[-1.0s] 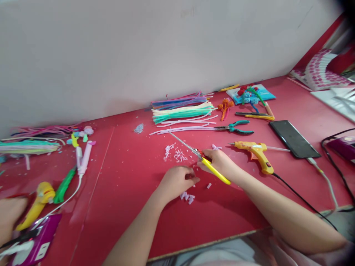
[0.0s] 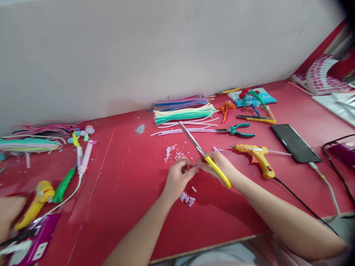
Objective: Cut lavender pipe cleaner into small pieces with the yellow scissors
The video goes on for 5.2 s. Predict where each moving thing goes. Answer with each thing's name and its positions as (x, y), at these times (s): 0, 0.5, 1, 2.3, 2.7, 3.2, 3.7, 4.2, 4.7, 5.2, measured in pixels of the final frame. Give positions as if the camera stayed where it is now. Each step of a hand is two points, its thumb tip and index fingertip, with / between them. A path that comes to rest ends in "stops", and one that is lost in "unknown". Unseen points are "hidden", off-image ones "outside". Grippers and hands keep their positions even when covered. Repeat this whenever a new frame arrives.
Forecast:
yellow-handled scissors: (206, 157) (202, 163) (197, 166) (196, 168) (197, 166) (204, 158) (205, 159) (197, 165) stops
short lavender pipe cleaner piece: (197, 167) (196, 167) (169, 152) (168, 152) (169, 152) (186, 158) (196, 167) (169, 152) stops
left hand: (196, 168)/(195, 168) (196, 169)/(196, 169) (173, 157)/(173, 155) (171, 157)/(172, 155) (171, 157)/(172, 156) (187, 162)/(188, 161) (197, 170)/(198, 169) (175, 158)/(174, 156) stops
right hand: (202, 166)/(203, 168) (200, 167)/(204, 168) (194, 170)/(205, 168) (194, 171)/(206, 170) (198, 169)/(207, 169) (198, 163)/(201, 166) (200, 167)/(201, 168) (197, 170)/(206, 167) stops

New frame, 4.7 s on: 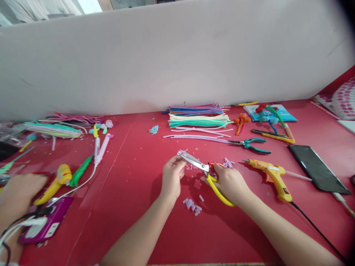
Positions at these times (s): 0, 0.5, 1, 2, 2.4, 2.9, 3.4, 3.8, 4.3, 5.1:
yellow-handled scissors: (207, 174) (208, 174) (208, 173) (219, 169) (213, 170) (207, 174) (207, 173) (207, 174) (212, 167) (218, 169)
short lavender pipe cleaner piece: (183, 156) (183, 156) (183, 155) (208, 174) (204, 170) (183, 157) (184, 155) (184, 156) (192, 158) (208, 175)
left hand: (187, 162)/(186, 161) (187, 162)/(187, 160) (187, 161)/(187, 161) (208, 177)/(210, 179) (205, 174)/(204, 174) (188, 162)/(187, 161) (187, 162)/(187, 160) (188, 162)/(187, 160) (193, 163)/(192, 162) (209, 179)/(209, 178)

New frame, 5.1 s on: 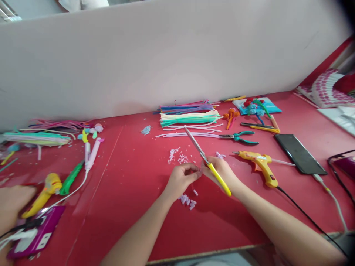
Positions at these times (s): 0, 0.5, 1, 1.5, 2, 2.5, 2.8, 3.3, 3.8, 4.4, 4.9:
yellow-handled scissors: (209, 163) (204, 165) (201, 169) (201, 169) (201, 169) (207, 163) (213, 158) (213, 162) (211, 161) (216, 152) (212, 156)
short lavender pipe cleaner piece: (200, 170) (185, 157) (175, 153) (174, 153) (175, 152) (179, 153) (197, 166) (199, 169) (197, 166) hidden hidden
left hand: (200, 174)/(200, 173) (186, 161)/(185, 159) (178, 158)/(179, 156) (178, 158)/(179, 156) (178, 158)/(179, 156) (180, 157)/(180, 157) (196, 167)/(198, 170) (199, 171)/(199, 171) (197, 168)/(197, 170) (192, 174)/(196, 171) (199, 188)/(200, 192)
right hand: (205, 170)/(206, 172) (201, 171)/(209, 169) (199, 173)/(209, 172) (198, 173)/(209, 173) (200, 173)/(210, 174) (204, 167)/(212, 168) (203, 166)/(203, 168) (206, 167)/(207, 169) (202, 169)/(202, 170) (217, 155)/(222, 157) (212, 160)/(216, 162)

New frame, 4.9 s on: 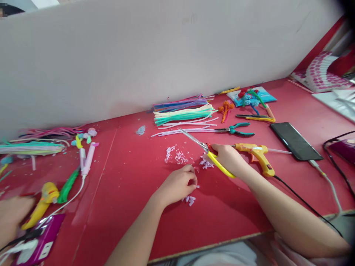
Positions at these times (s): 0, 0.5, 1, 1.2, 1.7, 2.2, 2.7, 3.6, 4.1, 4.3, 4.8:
yellow-handled scissors: (208, 151) (204, 160) (203, 161) (200, 161) (196, 166) (196, 166) (196, 166) (207, 157) (207, 159) (205, 162) (197, 166)
short lavender pipe cleaner piece: (197, 186) (195, 167) (193, 164) (180, 155) (170, 152) (169, 153) (170, 152) (192, 161) (197, 166) (194, 165) (170, 151)
left hand: (196, 185)/(198, 188) (194, 168)/(194, 166) (192, 166)/(192, 166) (180, 159)/(180, 158) (172, 158)/(172, 157) (172, 158)/(172, 157) (172, 157)/(172, 156) (190, 164)/(194, 166) (196, 169)/(197, 169) (195, 169)/(193, 169) (172, 158)/(172, 157)
right hand: (208, 155)/(212, 157) (199, 168)/(201, 170) (198, 167)/(203, 167) (198, 169)/(205, 165) (195, 171)/(204, 168) (196, 170)/(204, 168) (196, 170)/(205, 169) (198, 163)/(199, 165) (201, 166)/(202, 168) (199, 167)/(202, 167) (196, 170)/(205, 168)

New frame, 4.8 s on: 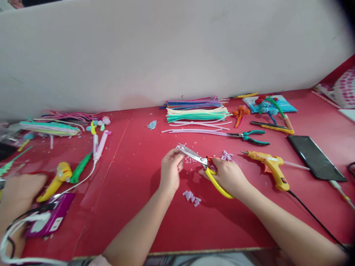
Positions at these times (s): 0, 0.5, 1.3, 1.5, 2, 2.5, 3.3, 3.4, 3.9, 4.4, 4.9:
yellow-handled scissors: (206, 167) (206, 168) (206, 168) (206, 168) (211, 163) (220, 158) (206, 167) (206, 167) (207, 167) (207, 167) (212, 162)
short lavender pipe cleaner piece: (182, 149) (181, 149) (181, 149) (182, 149) (185, 149) (207, 165) (181, 150) (181, 149) (181, 149) (182, 149) (197, 157)
left hand: (184, 155)/(183, 154) (184, 155)/(184, 154) (183, 154)/(184, 154) (183, 154)/(184, 153) (187, 154)/(186, 154) (207, 168)/(208, 169) (184, 155)/(183, 154) (184, 155)/(183, 155) (184, 155)/(184, 153) (184, 154)/(183, 153) (197, 160)/(197, 160)
right hand: (205, 171)/(215, 171) (205, 171)/(215, 172) (205, 172)/(215, 172) (206, 172)/(216, 172) (208, 166)/(217, 168) (210, 166)/(212, 169) (205, 171)/(214, 170) (205, 171)/(215, 170) (205, 172)/(215, 172) (208, 171)/(216, 173) (206, 166)/(212, 169)

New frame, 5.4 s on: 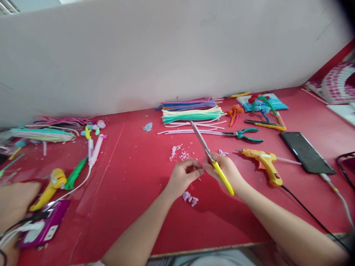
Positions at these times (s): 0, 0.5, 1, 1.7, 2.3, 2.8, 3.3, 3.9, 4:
yellow-handled scissors: (213, 161) (214, 160) (203, 166) (201, 168) (201, 168) (207, 161) (216, 157) (225, 148) (224, 148)
short lavender pipe cleaner piece: (203, 168) (202, 169) (178, 149) (176, 150) (176, 150) (182, 152) (201, 168) hidden hidden
left hand: (203, 171)/(202, 171) (203, 170)/(203, 171) (179, 155)/(179, 154) (178, 155)/(179, 155) (178, 155)/(179, 156) (182, 155)/(184, 156) (200, 169)/(201, 172) (189, 159)/(189, 168) (187, 158)/(184, 167)
right hand: (207, 167)/(209, 169) (207, 165)/(209, 168) (200, 172)/(210, 170) (199, 172)/(209, 171) (200, 171)/(210, 172) (204, 165)/(212, 166) (206, 165)/(207, 169) (218, 155)/(218, 157) (222, 154)/(224, 158)

